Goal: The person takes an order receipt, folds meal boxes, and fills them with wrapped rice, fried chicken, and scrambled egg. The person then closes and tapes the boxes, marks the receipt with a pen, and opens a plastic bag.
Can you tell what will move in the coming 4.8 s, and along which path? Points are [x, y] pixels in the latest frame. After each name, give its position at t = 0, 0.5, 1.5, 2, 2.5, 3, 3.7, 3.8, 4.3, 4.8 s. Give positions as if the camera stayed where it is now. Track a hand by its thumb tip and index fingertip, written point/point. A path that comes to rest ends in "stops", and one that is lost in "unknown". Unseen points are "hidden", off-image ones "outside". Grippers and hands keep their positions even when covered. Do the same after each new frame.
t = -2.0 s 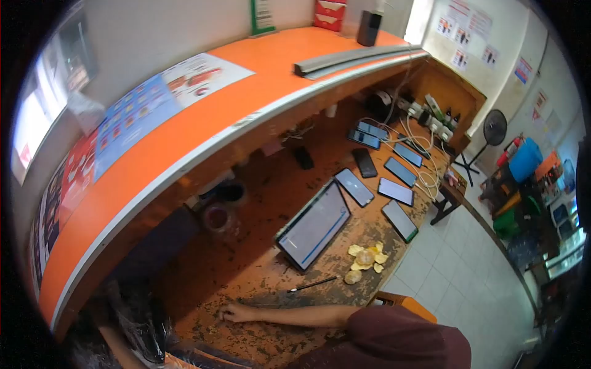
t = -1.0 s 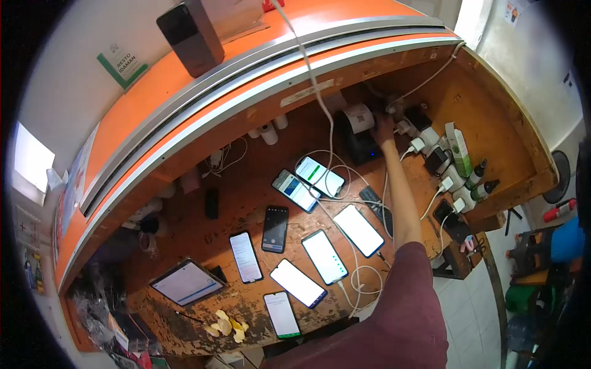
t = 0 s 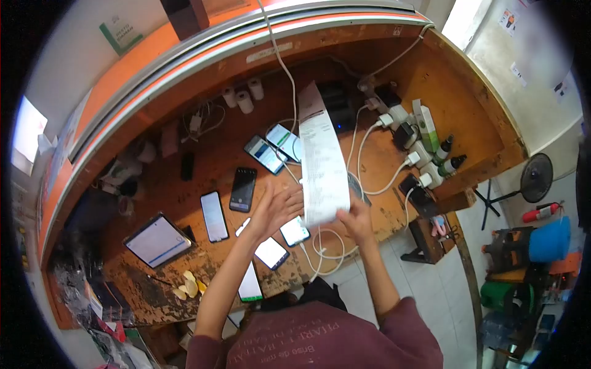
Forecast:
long white order receipt: [323, 166] [319, 249] [229, 269] [198, 271] [220, 303] outside outside outside hidden hidden
left hand: [275, 183]/[304, 188] [303, 192]/[333, 187] [136, 235]/[153, 216] [168, 291]/[186, 290] [174, 286]/[186, 289] outside unknown
right hand: [337, 212]/[332, 202] [324, 311]/[322, 301] [264, 340]/[260, 328] [208, 312]/[194, 293] [200, 270]/[203, 267] outside/[220, 367] outside outside unknown

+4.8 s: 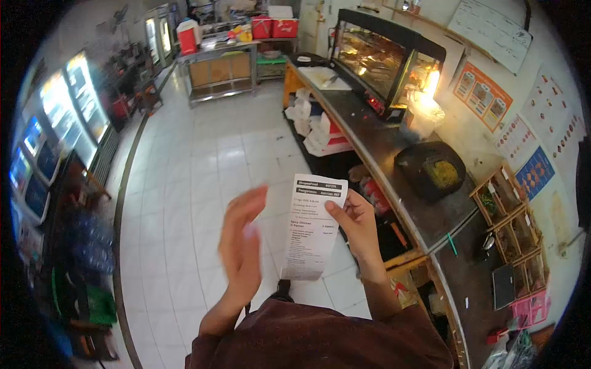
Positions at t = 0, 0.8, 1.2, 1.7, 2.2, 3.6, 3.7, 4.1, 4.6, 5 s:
long white order receipt: [312, 226] [384, 63] [389, 39] [397, 48] [390, 40] [390, 40] [390, 40] hidden hidden hidden
left hand: [248, 220]/[267, 204] [317, 45]/[334, 46] [327, 32]/[337, 40] [331, 54]/[334, 59] [328, 70]/[327, 69] [323, 75]/[324, 73] [320, 78]/[322, 76] [285, 82]/[287, 81] [267, 69]/[269, 68] [242, 63]/[244, 64]
right hand: [330, 203]/[326, 194] [394, 40]/[397, 38] [398, 23]/[401, 24] [402, 28]/[409, 28] [376, 19]/[381, 17] [339, 76]/[341, 79] [333, 74]/[337, 77] [303, 90]/[312, 91] [285, 69]/[289, 74] [256, 61]/[254, 68]

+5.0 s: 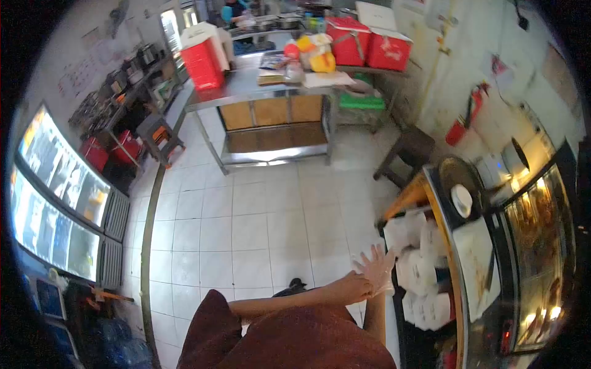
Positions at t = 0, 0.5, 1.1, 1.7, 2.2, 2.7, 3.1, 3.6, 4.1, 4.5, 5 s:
red and white meal box: hidden hidden hidden [190, 35] [190, 38] [190, 33] [193, 37] [192, 19] [226, 140] [272, 232] [396, 341]
red and white meal box: hidden hidden hidden [192, 38] [191, 40] [192, 36] [196, 42] [195, 23] [222, 134] [270, 228] [400, 342]
red and white meal box: hidden hidden hidden [192, 37] [191, 39] [192, 35] [196, 41] [196, 22] [223, 134] [271, 230] [400, 343]
left hand: [369, 298]/[371, 293] [222, 145]/[221, 146] [185, 30]/[185, 23] [190, 40]/[189, 34] [189, 43]/[190, 36] [189, 34]/[191, 31] [188, 28]/[190, 26] [187, 22]/[188, 18] [236, 112]/[237, 114] [294, 236]/[298, 239] [423, 351]/[429, 352]
right hand: [395, 254]/[379, 246] [369, 220]/[371, 228] [290, 65]/[291, 70] [261, 42]/[264, 47] [245, 33]/[248, 37] [213, 21]/[215, 20] [217, 26]/[219, 25] [230, 16]/[233, 12] [228, 154]/[236, 170] [285, 258]/[298, 267] [409, 365]/[420, 366]

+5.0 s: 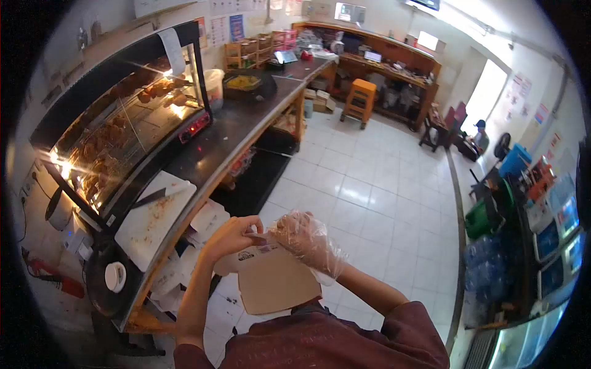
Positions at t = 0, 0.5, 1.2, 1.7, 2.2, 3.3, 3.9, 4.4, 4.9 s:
red and white meal box: [275, 275] [207, 175] [192, 162] [196, 155] [202, 145] [210, 120] [210, 120] [210, 120] hidden
red and white meal box: [275, 276] [198, 151] [183, 142] [187, 132] [194, 121] [190, 134] [226, 106] [204, 101] hidden
red and white meal box: [275, 274] [196, 144] [180, 135] [185, 125] [191, 114] [188, 128] [188, 138] stops
left hand: [263, 242]/[259, 233] [192, 141]/[186, 141] [172, 138]/[171, 138] [175, 137]/[178, 133] [187, 122]/[190, 122] [180, 134]/[180, 136] [176, 144]/[176, 145] [170, 138]/[164, 136] [213, 293]/[211, 296]
right hand: [284, 244]/[277, 234] [202, 135]/[199, 130] [185, 128]/[184, 129] [184, 118]/[183, 119] [192, 106]/[191, 107] [193, 127]/[189, 126] [225, 87]/[222, 86] [196, 104]/[188, 96] [134, 222]/[113, 223]

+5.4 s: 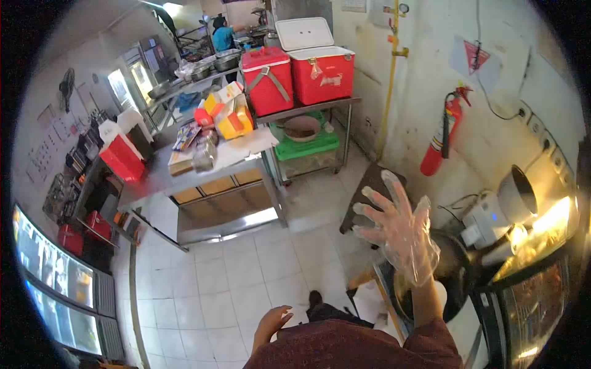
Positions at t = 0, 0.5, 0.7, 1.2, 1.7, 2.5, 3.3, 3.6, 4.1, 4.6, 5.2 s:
paper-wrapped rice ball: hidden hidden hidden [304, 40] [308, 75] [301, 42] [249, 74] [292, 120] [352, 238] [442, 319] hidden
paper-wrapped rice ball: hidden hidden hidden [310, 68] [309, 68] [309, 62] [314, 63] [298, 23] [207, 181] outside hidden
paper-wrapped rice ball: hidden hidden hidden hidden hidden hidden hidden hidden [203, 186] outside hidden
left hand: [290, 311]/[288, 305] [268, 147]/[272, 147] [280, 93]/[284, 89] [291, 45]/[294, 42] [307, 75]/[306, 74] [302, 46]/[299, 42] [261, 69]/[249, 77] [306, 105]/[294, 128] [356, 232]/[354, 257] [448, 316]/[456, 311] unknown
right hand: [428, 204]/[393, 181] [334, 60]/[319, 62] [336, 33]/[330, 35] [320, 57]/[316, 56] [311, 67]/[308, 68] [313, 58]/[311, 63] [316, 65]/[310, 68] [278, 58]/[269, 52] [198, 192]/[180, 192] outside unknown

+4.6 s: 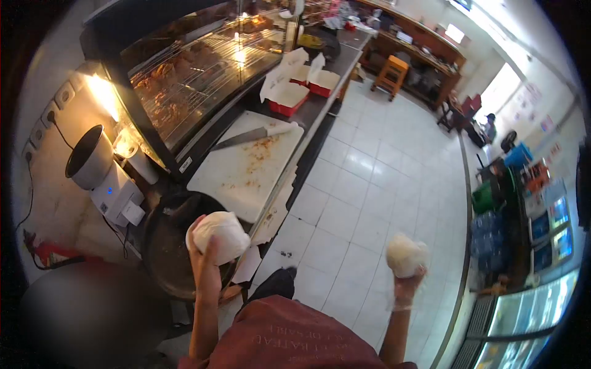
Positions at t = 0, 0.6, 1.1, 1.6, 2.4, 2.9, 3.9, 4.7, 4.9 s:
paper-wrapped rice ball: [220, 237] [291, 83] [289, 106] [288, 101] stops
paper-wrapped rice ball: [406, 256] [350, 82] [320, 81] stops
paper-wrapped rice ball: [410, 251] [352, 91] [316, 89] [302, 57] [298, 76] stops
fried chicken piece: hidden hidden hidden hidden hidden [258, 31] [308, 43] hidden hidden
sliding glass warmer door: [240, 51] [240, 51] [240, 51] [240, 51] [229, 60] [210, 68] [207, 69] hidden hidden
left hand: [214, 234]/[206, 216] [296, 86]/[283, 78] [292, 106]/[281, 103] [296, 39]/[295, 35] [265, 58]/[264, 42] [255, 55]/[254, 39] [254, 54]/[252, 40] unknown
right hand: [420, 266]/[417, 251] [363, 81]/[354, 83] [320, 79]/[317, 81] [305, 52]/[297, 48] [299, 47]/[292, 47] [258, 32]/[260, 27] [312, 45]/[299, 40] [275, 24]/[269, 21] [264, 25]/[262, 21]

